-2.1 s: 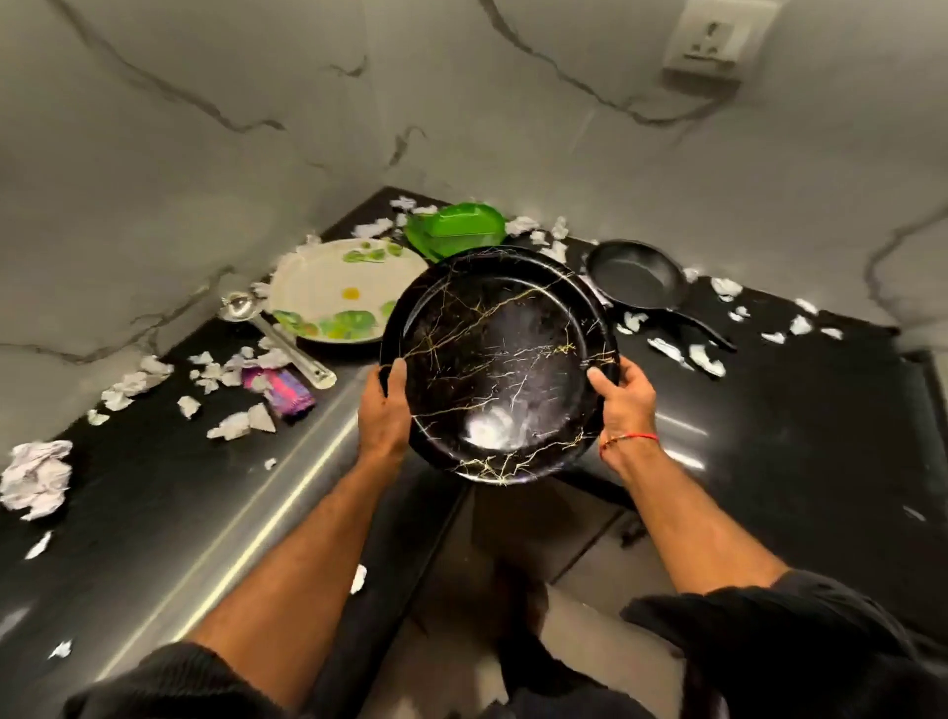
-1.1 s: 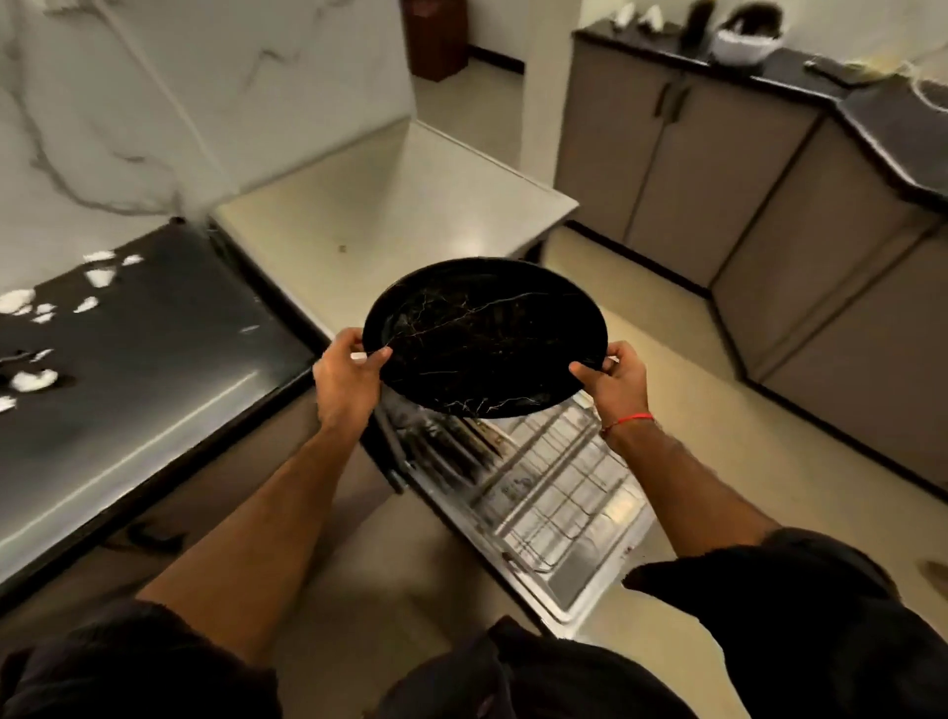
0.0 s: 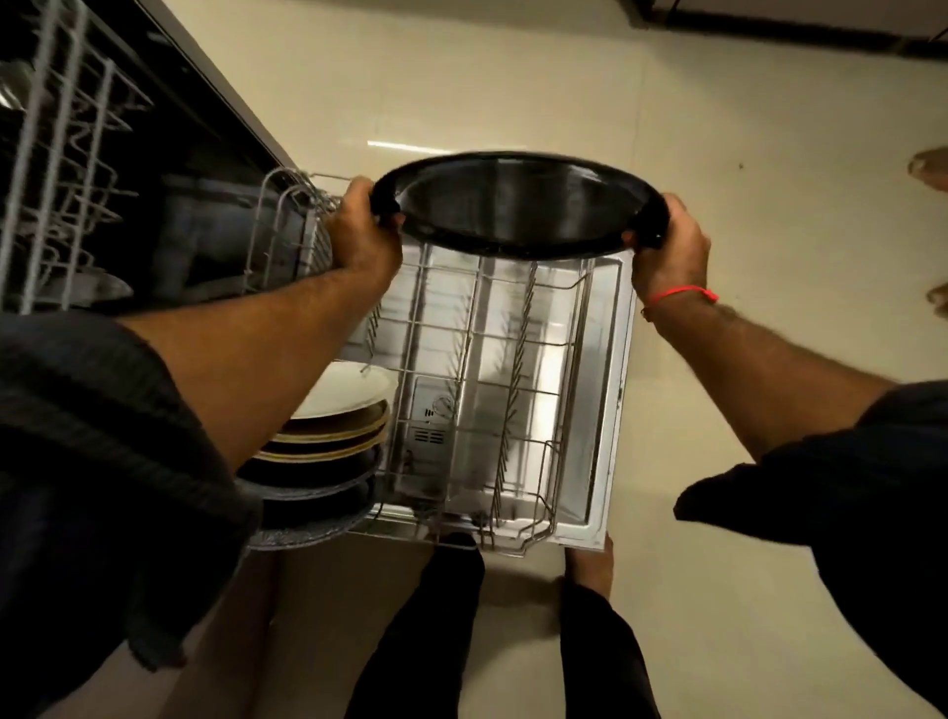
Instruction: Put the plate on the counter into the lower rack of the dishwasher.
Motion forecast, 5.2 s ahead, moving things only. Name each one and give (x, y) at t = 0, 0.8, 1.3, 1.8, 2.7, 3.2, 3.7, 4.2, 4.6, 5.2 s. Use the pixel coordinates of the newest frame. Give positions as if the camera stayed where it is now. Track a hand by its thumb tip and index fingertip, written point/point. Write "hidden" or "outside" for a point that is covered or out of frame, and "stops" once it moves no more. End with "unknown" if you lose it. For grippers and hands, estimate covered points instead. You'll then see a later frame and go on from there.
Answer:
black marble-pattern plate: (518, 205) (506, 245) (490, 247) (501, 230) stops
left hand: (384, 211)/(394, 203) (414, 266)/(369, 228) (424, 330)/(392, 278) outside unknown
right hand: (643, 244)/(636, 222) (607, 269)/(608, 242) (579, 289)/(585, 227) outside unknown

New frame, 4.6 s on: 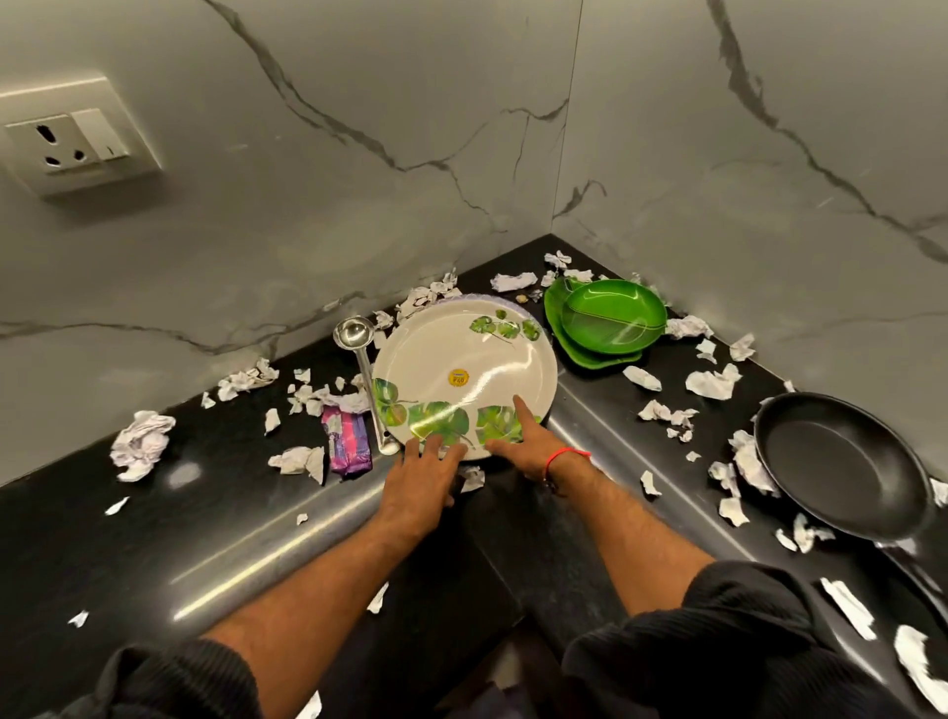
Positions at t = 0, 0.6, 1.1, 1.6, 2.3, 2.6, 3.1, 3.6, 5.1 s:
white plate with green leaf print: (464, 377) (476, 412) (580, 483) (811, 702) hidden hidden hidden outside hidden
left hand: (448, 496)/(460, 440) (433, 528)/(452, 494) (469, 476)/(460, 447) (617, 595)/(632, 553) unknown
right hand: (485, 444)/(517, 397) (525, 471)/(550, 456) (651, 603)/(652, 591) outside unknown

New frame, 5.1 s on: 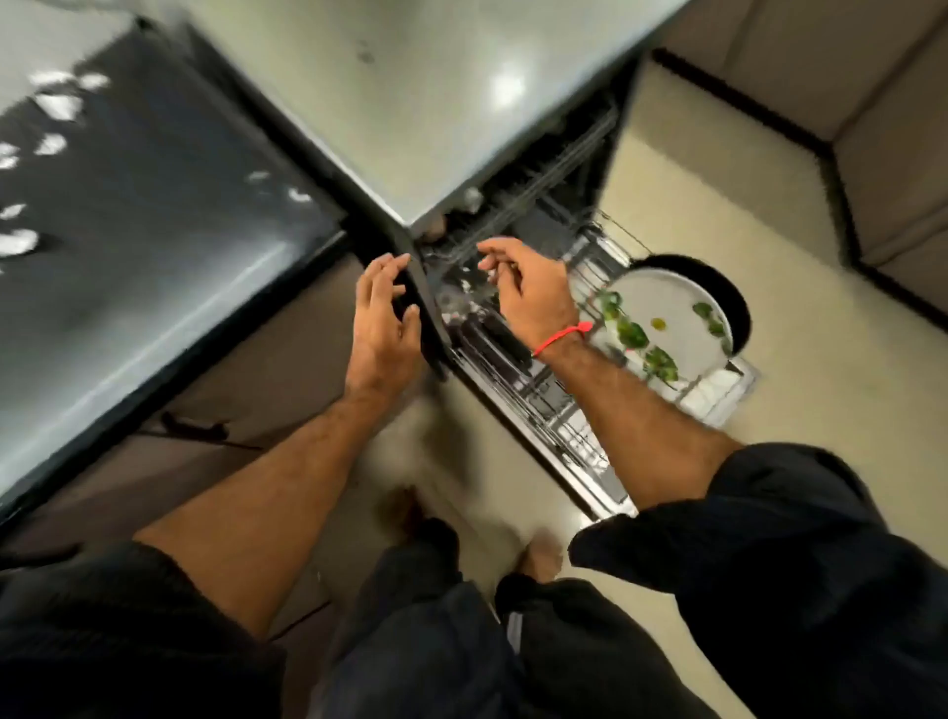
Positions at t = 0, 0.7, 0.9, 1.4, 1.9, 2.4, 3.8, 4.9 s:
white plate with blue patterned rim: outside outside outside outside outside outside (248, 216) (680, 324)
left hand: (392, 315)/(388, 263) outside outside outside outside outside (118, 252)/(116, 235) (619, 295)/(613, 287)
right hand: (491, 270)/(464, 251) outside outside outside outside outside (411, 202)/(414, 184) (727, 385)/(741, 373)

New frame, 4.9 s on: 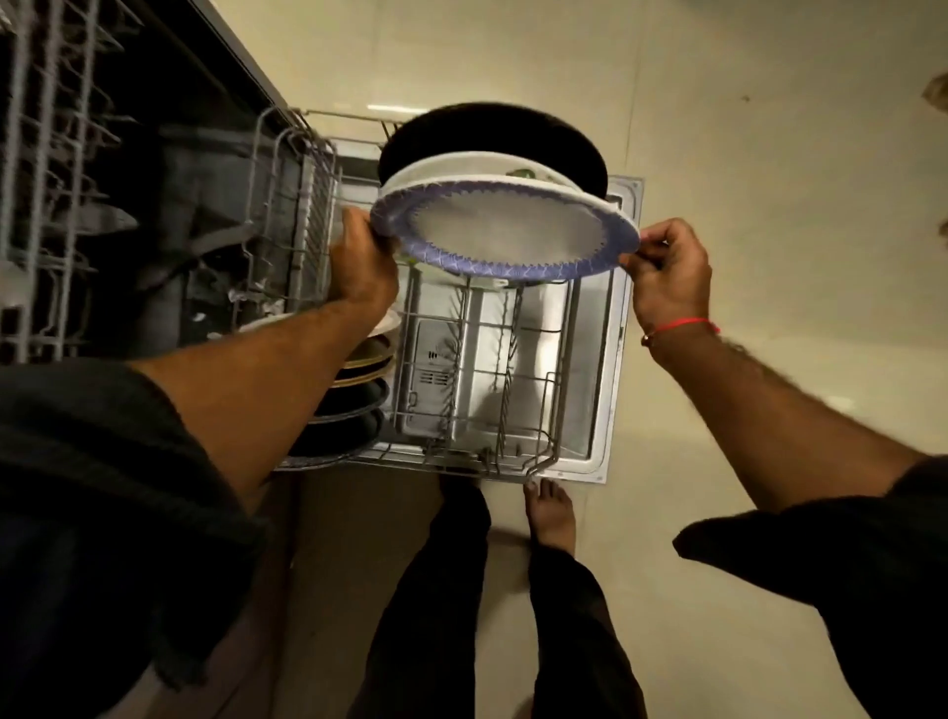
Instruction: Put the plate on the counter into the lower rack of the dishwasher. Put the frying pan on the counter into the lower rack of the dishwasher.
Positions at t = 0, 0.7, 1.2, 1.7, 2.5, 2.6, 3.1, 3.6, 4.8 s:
white plate with blue patterned rim: (504, 227) (474, 255) (473, 271) (486, 228) (475, 247) (476, 253) stops
left hand: (386, 242)/(371, 232) (394, 279)/(379, 266) (406, 275)/(384, 252) (380, 209)/(380, 202) (402, 278)/(361, 224) (407, 285)/(374, 228) (329, 395)/(277, 340) unknown
right hand: (626, 272)/(637, 249) (598, 281)/(579, 261) (567, 284)/(566, 268) (606, 237)/(601, 231) (567, 275)/(568, 237) (567, 277)/(570, 232) (465, 343)/(439, 299) unknown

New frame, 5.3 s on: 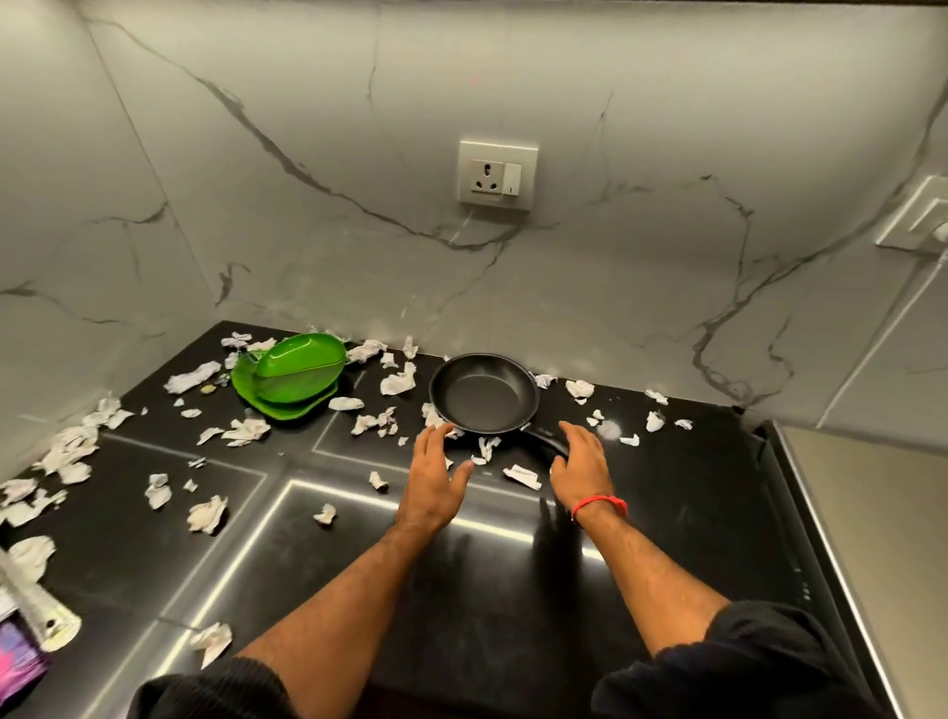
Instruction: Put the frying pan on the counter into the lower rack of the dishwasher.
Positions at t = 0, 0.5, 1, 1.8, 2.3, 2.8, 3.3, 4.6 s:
small black and blue frying pan: (484, 393) (490, 393) (495, 404) (626, 574) outside outside outside outside
left hand: (470, 464)/(450, 428) (458, 436)/(440, 410) (444, 387)/(443, 394) (581, 525)/(586, 522) outside outside outside outside
right hand: (562, 460)/(564, 424) (537, 446)/(544, 437) (550, 467)/(570, 475) outside/(753, 706) outside outside outside outside

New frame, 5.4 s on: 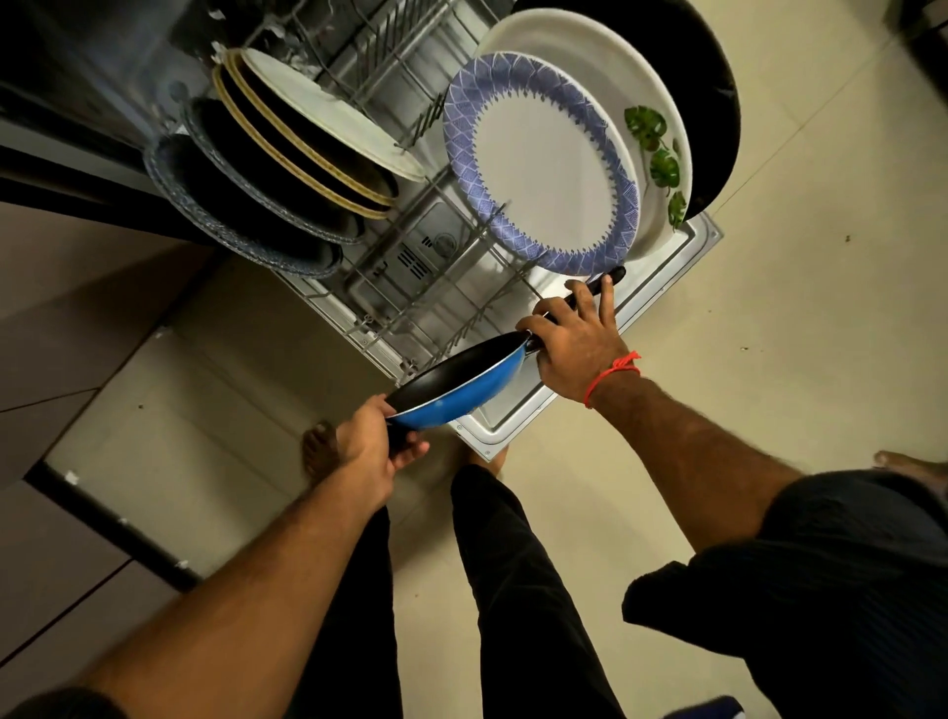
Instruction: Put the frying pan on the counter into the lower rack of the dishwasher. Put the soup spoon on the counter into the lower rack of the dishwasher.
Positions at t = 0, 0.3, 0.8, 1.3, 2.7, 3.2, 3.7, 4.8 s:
white plate with blue patterned rim: (541, 163) (541, 163) (541, 163) (541, 163) (507, 129) (495, 129) (495, 129) hidden
small black and blue frying pan: (458, 381) (436, 401) (472, 375) (494, 349) (507, 323) (483, 345) (483, 345) hidden
left hand: (392, 416)/(399, 406) (362, 444)/(366, 433) (416, 399)/(407, 405) (436, 371)/(456, 385) (463, 359)/(451, 338) (436, 339)/(424, 305) outside unknown
right hand: (545, 355)/(525, 324) (518, 374)/(495, 335) (544, 357)/(515, 326) (550, 332)/(520, 313) (576, 245)/(581, 207) (515, 275)/(497, 240) outside unknown

